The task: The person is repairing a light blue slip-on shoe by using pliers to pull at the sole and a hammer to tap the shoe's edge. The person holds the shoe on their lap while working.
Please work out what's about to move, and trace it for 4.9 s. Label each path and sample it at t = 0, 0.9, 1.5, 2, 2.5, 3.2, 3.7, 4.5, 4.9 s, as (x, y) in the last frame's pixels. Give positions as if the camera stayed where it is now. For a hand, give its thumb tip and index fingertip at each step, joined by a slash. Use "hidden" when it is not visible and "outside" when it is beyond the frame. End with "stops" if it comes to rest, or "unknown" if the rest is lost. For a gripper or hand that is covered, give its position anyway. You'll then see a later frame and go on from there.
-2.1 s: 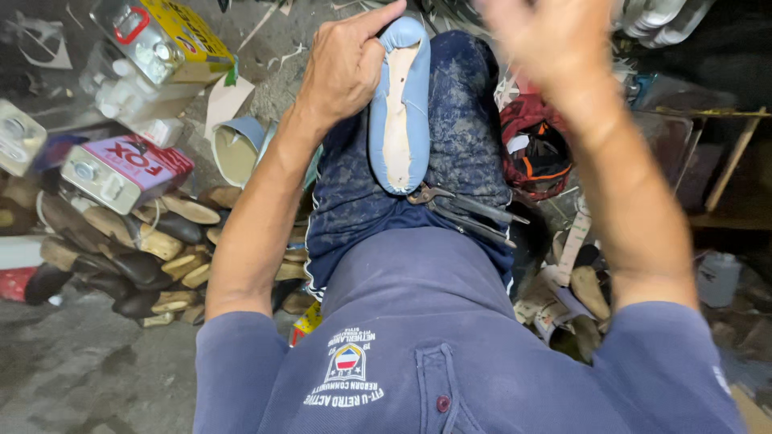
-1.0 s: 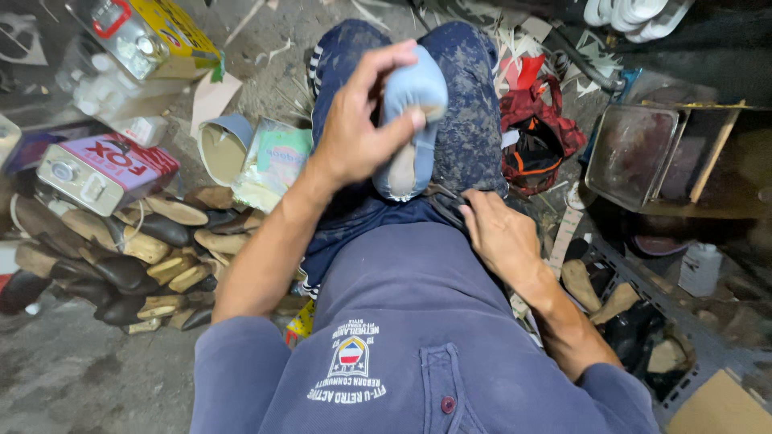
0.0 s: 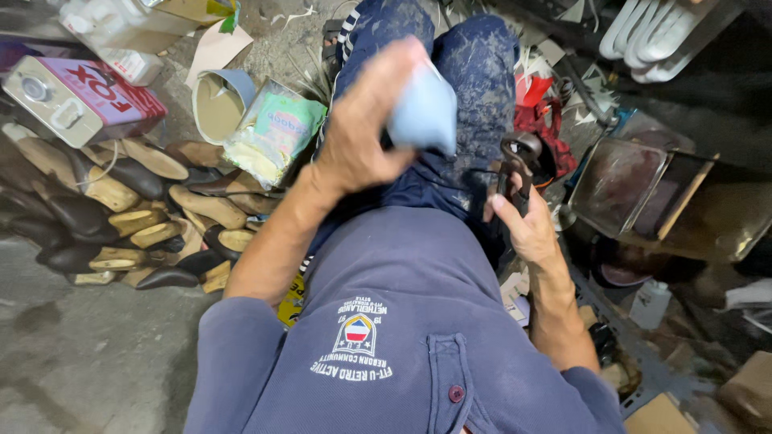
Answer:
light blue slip-on shoe on a wooden last: (422, 108) (358, 149) (402, 127) (412, 109) (461, 62) (443, 131) (393, 72) (411, 76) (417, 69)
metal pincer pliers with dark handles: (514, 181) (464, 209) (464, 209) (464, 209) (464, 209) (482, 218) (412, 137) (452, 124) (441, 135)
cobbler's hammer with wooden handle: hidden hidden (551, 106) (606, 58) hidden hidden hidden hidden hidden
left hand: (426, 136)/(410, 58) (334, 78)/(367, 70) (397, 47)/(430, 37) (416, 36)/(403, 12) (470, 75)/outside (437, 190)/(438, 126) (361, 75)/(373, 22) (400, 97)/(410, 57) (398, 77)/(410, 47)
right hand: (494, 197)/(491, 169) outside (527, 137)/(518, 148) (573, 68)/(569, 79) unknown

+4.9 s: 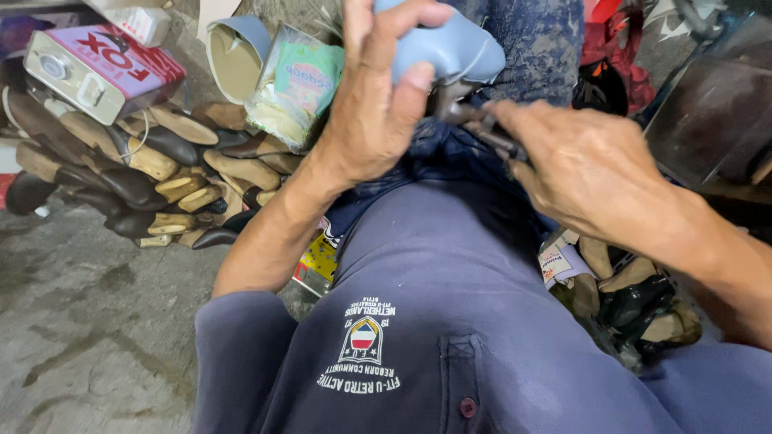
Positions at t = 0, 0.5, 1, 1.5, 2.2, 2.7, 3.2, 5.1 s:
light blue slip-on shoe on a wooden last: (446, 51) (440, 65) (427, 72) (412, 74) (423, 67) (432, 67) (434, 77) (522, 48)
metal pincer pliers with dark handles: (480, 123) (517, 177) (468, 150) (431, 148) (425, 146) (448, 124) (450, 137) (474, 196)
left hand: (419, 69)/(436, 14) outside/(428, 23) outside/(417, 50) outside/(393, 46) (389, 80)/(384, 21) (385, 84)/(391, 31) (405, 100)/(405, 48) (471, 47)/outside
right hand: (514, 158)/(500, 109) (500, 191)/(439, 173) (472, 189)/(465, 182) (450, 172)/(442, 149) (443, 162)/(437, 143) (465, 146)/(456, 123) (469, 157)/(465, 135) outside

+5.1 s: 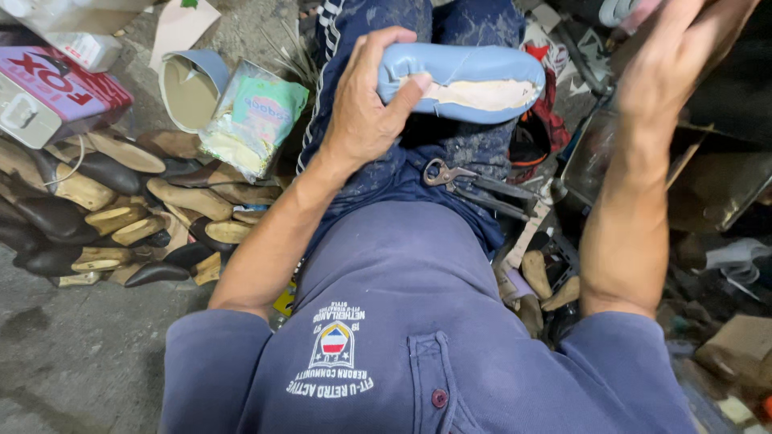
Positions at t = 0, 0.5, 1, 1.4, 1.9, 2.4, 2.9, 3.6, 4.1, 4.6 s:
light blue slip-on shoe on a wooden last: (461, 82) (460, 81) (462, 81) (443, 101) (414, 107) (418, 108) (419, 100) (463, 78) (436, 90) (427, 119)
cobbler's hammer with wooden handle: hidden (580, 138) (494, 117) (566, 113) (479, 92) (510, 93) (501, 99) (493, 137) (553, 89) (591, 118)
left hand: (420, 78)/(411, 38) (445, 109)/(409, 44) (438, 102)/(401, 45) (417, 114)/(403, 52) (410, 129)/(397, 56) (410, 130)/(401, 63) (414, 133)/(406, 72) (449, 110)/(410, 39) (425, 111)/(404, 36) (399, 154)/(394, 85)
right hand: (647, 5)/(633, 4) (524, 166)/(520, 121) (467, 127)/(461, 121) (521, 125)/(504, 133) (451, 97)/(443, 76) (468, 113)/(472, 101) (476, 117)/(475, 119) (483, 138)/(485, 66) (527, 120)/(527, 101) (537, 151)/(551, 131)

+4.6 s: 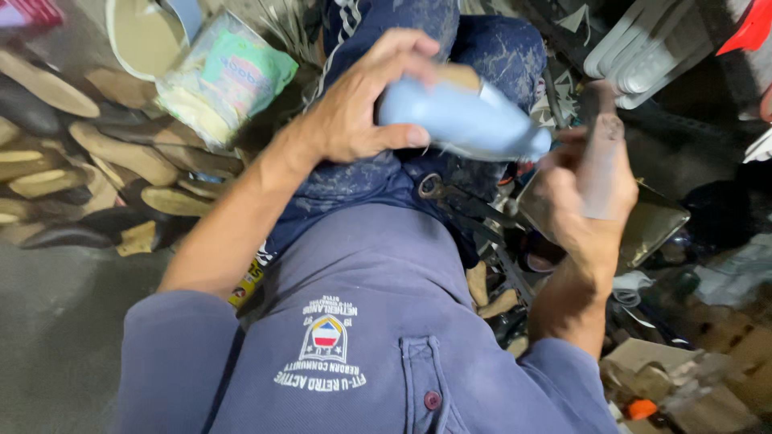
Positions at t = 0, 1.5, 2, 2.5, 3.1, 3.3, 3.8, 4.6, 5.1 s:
light blue slip-on shoe on a wooden last: (461, 115) (483, 61) (441, 55) (436, 55) (452, 84) (452, 79) (448, 75) (451, 81) (462, 102)
metal pincer pliers with dark handles: (461, 205) (461, 205) (461, 205) (461, 205) (520, 179) (512, 145) (581, 102) (569, 112) (560, 139)
cobbler's hammer with wooden handle: (600, 145) (462, 123) (677, 52) hidden hidden hidden hidden hidden hidden
left hand: (428, 144)/(432, 74) (433, 103)/outside (386, 13)/(385, 1) (396, 70)/outside (424, 73)/(439, 11) (425, 66)/(432, 15) (424, 77)/(432, 23) (426, 93)/(440, 40) (454, 125)/(473, 80)
right hand: (547, 166)/(560, 150) (450, 123)/(454, 107) (638, 40)/outside (647, 44)/(635, 47) (436, 196)/(428, 191) (423, 171)/(411, 146) (461, 140)/(464, 158) (473, 155)/(466, 150) (512, 167)/(529, 160)

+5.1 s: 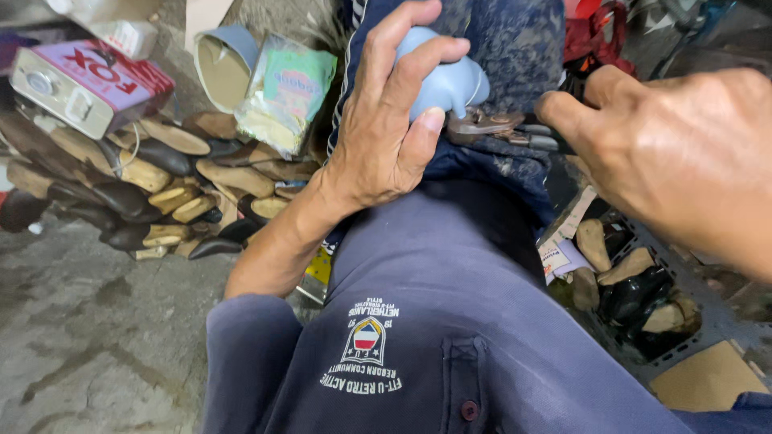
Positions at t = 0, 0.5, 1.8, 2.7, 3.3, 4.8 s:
metal pincer pliers with dark handles: (501, 128) (472, 127) (483, 139) (479, 137) (484, 118) (496, 173)
left hand: (433, 110)/(458, 44) (423, 84)/(433, 23) (438, 101)/(450, 52) (439, 96)/(451, 58) (439, 91)/(449, 51) (443, 75)/(444, 26)
right hand: (558, 127)/(587, 111) (493, 158)/(477, 119) (513, 163)/(527, 139) (501, 163)/(515, 136) (497, 137)/(502, 121) (533, 156)/(529, 130)

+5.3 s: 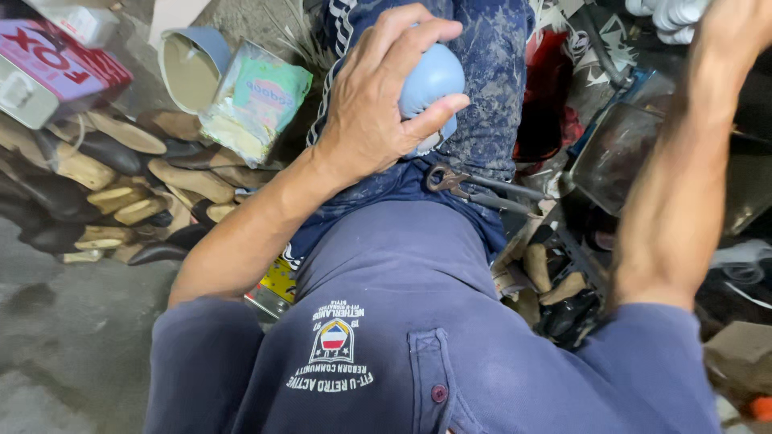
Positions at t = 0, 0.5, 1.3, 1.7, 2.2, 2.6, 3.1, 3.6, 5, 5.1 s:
light blue slip-on shoe on a wooden last: (431, 90) (432, 103) (418, 112) (405, 109) (447, 88) (464, 70) (454, 81) (454, 83) (438, 55) (432, 47)
cobbler's hammer with wooden handle: hidden (593, 121) (614, 105) (521, 123) (526, 93) (496, 97) (541, 147) (614, 88) (489, 99) (639, 88)
left hand: (467, 98)/(453, 31) (462, 112)/(446, 47) (434, 129)/(434, 68) (411, 115)/(409, 53) (424, 72)/(418, 31) (370, 51)/(424, 28) (362, 60)/(428, 29) (365, 50)/(424, 29) (411, 101)/(390, 18) (412, 92)/(362, 2)
right hand: (699, 29)/(709, 5) (520, 121)/(527, 92) (569, 135)/(528, 159) (500, 133)/(487, 152) (503, 114)/(495, 90) (472, 115)/(478, 94) (514, 136)/(497, 148) (521, 98)/(519, 95) (475, 96)/(479, 78) (569, 107)/(557, 105)

